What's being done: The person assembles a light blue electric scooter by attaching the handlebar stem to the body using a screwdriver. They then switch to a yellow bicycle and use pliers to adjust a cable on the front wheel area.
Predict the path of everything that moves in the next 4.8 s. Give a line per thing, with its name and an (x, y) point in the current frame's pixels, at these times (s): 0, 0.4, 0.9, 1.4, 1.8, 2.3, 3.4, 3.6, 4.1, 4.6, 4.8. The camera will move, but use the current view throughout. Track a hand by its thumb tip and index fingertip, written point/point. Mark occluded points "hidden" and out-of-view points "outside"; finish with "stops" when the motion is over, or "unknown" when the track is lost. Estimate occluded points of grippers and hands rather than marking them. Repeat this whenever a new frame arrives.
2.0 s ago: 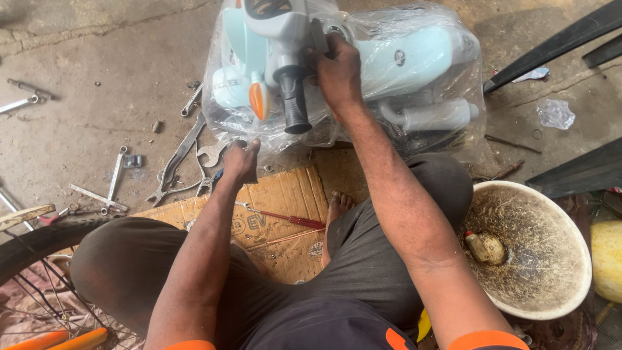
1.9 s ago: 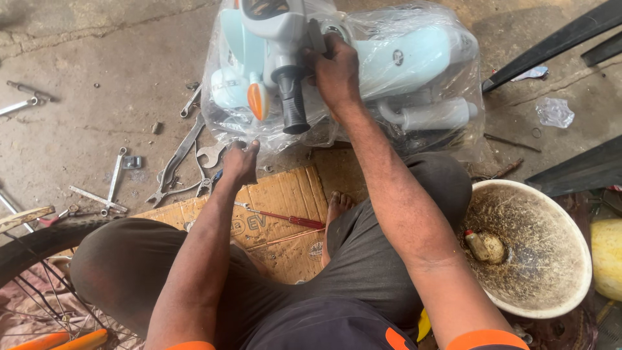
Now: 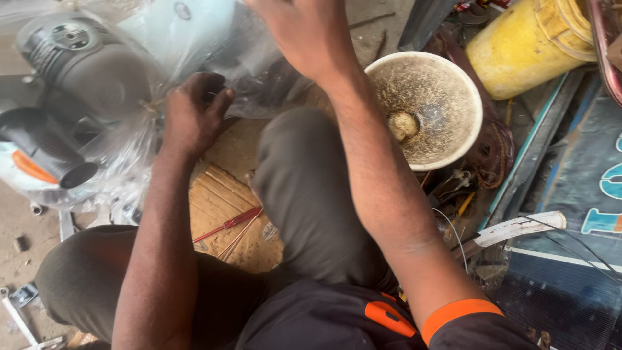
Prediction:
light blue toy scooter in plastic wrap: (136, 68) (136, 68) (136, 68) (136, 68) (136, 68) (136, 68) (133, 51) (138, 55) (145, 48) (134, 39) (127, 31)
small grey plastic cover: hidden (336, 96) (335, 139) (336, 136) hidden hidden hidden hidden hidden hidden hidden
left hand: (228, 93)/(220, 83) (205, 118)/(195, 111) (221, 127)/(213, 122) (216, 128)/(208, 123) (155, 156)/(143, 152) (82, 178)/(72, 176) outside (2, 165)/outside (1, 160)/outside outside outside
right hand: (272, 5)/(272, 5) (338, 97)/(338, 96) (335, 141)/(333, 139) (327, 139)/(328, 135) (168, 68)/(142, 57) outside (85, 46)/(77, 42) (74, 17)/(63, 10) (131, 23)/(125, 11) (142, 64)/(131, 48) (152, 107)/(151, 101)

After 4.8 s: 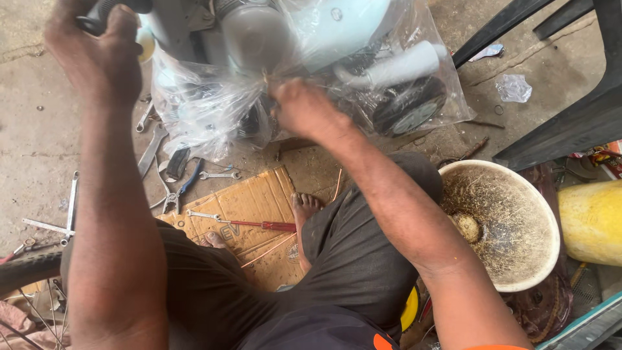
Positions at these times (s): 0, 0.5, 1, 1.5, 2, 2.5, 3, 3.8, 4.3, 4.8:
light blue toy scooter in plastic wrap: (287, 44) (293, 53) (303, 71) (328, 36) (332, 27) (264, 45) stops
yellow bicycle: (29, 297) (29, 297) (29, 297) (29, 297) (29, 297) (29, 297) (29, 297) (29, 297) outside hidden
left hand: (116, 25)/outside (141, 42)/(121, 16) (207, 90)/(172, 55) (299, 73)/(248, 16) (272, 22)/(257, 11) outside outside outside outside unknown
right hand: (278, 110)/(278, 105) (296, 122)/(294, 121) (325, 98)/(311, 98) (359, 52)/(346, 46) (310, 58)/(320, 49) (207, 50)/(228, 11) (43, 172)/(26, 167) outside outside outside

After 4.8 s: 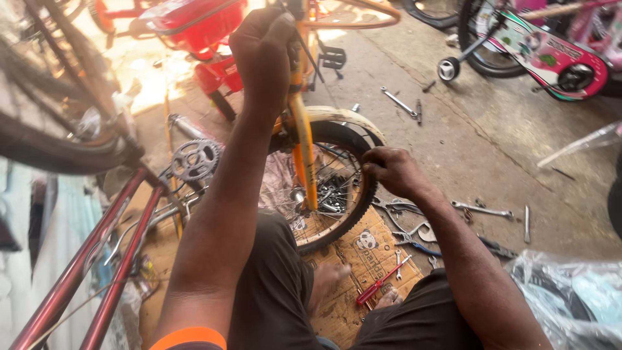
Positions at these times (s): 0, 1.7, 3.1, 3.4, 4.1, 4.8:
yellow bicycle: (297, 112) hidden (281, 114) (287, 114) (296, 111) (296, 111)
steel pliers: (389, 212) hidden (458, 147) (443, 166) (460, 179) (384, 161)
black brake cable: hidden hidden hidden hidden (295, 120) (312, 125)
right hand: (366, 167)/(363, 160) (408, 174)/(414, 163) (450, 145)/(448, 147) (438, 164)/(436, 167) (447, 192)/(466, 169) (387, 177)/(371, 169)

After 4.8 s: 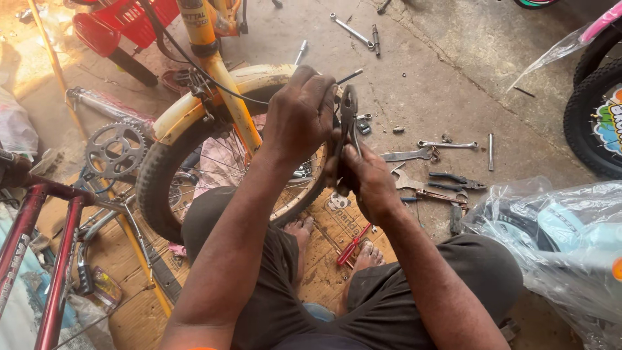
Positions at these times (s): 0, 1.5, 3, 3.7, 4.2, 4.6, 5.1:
steel pliers: (347, 126) (342, 103) (355, 109) (351, 111) (347, 115) (351, 114) (343, 117)
left hand: (333, 87)/(330, 85) (324, 94)/(324, 88) (342, 107)/(343, 94) (334, 101)/(334, 89) (332, 98)/(330, 90) (335, 96)/(333, 89) (330, 100)/(321, 102)
right hand: (354, 149)/(333, 140) (329, 147)/(335, 115) (325, 128)/(336, 123) (336, 131)/(341, 107) (343, 131)/(350, 109) (337, 135)/(332, 130) (337, 128)/(340, 137)

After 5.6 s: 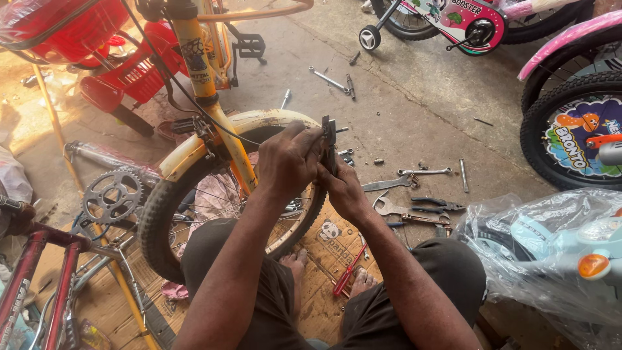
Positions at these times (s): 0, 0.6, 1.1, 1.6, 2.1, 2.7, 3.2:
steel pliers: (328, 143) (329, 145) (324, 146) (325, 144) (328, 146) (328, 147) (354, 166)
black brake cable: (243, 138) (243, 141) (238, 137) (243, 135) (242, 134) (246, 136) (263, 128)
left hand: (322, 139)/(320, 131) (319, 143)/(318, 132) (310, 141)/(313, 131) (308, 140)/(316, 133) (315, 143)/(319, 134) (316, 142)/(318, 136) (345, 157)/(344, 151)
right hand: (317, 163)/(313, 166) (319, 162)/(317, 153) (318, 166)/(311, 163) (318, 165)/(319, 146) (320, 166)/(317, 164) (319, 166)/(315, 165) (343, 185)/(340, 165)

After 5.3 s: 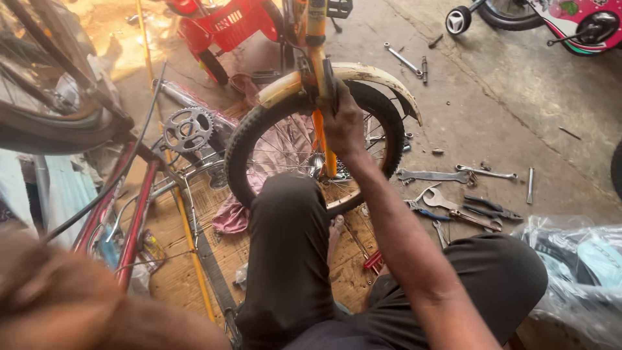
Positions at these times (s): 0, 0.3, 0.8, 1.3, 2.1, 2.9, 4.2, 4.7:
steel pliers: (329, 87) (444, 124) (409, 140) (406, 137) (403, 144) (429, 128) (419, 135) (411, 138)
black brake cable: (112, 185) (422, 86) (311, 118) (314, 122) (314, 128) (329, 122) (320, 134) (314, 138)
left hand: (26, 233)/(38, 221) (395, 96)/(397, 91) (398, 110)/(400, 107) (397, 130)/(397, 124) (400, 137)/(390, 137) (428, 161)/(412, 135) (404, 129)/(415, 116) (399, 124)/(409, 112)
right hand: (322, 97)/(332, 80) (419, 132)/(417, 121) (393, 163)/(391, 149) (391, 156)/(394, 145) (390, 159)/(392, 160) (398, 143)/(400, 144) (406, 146)/(418, 129) (402, 152)/(407, 139)

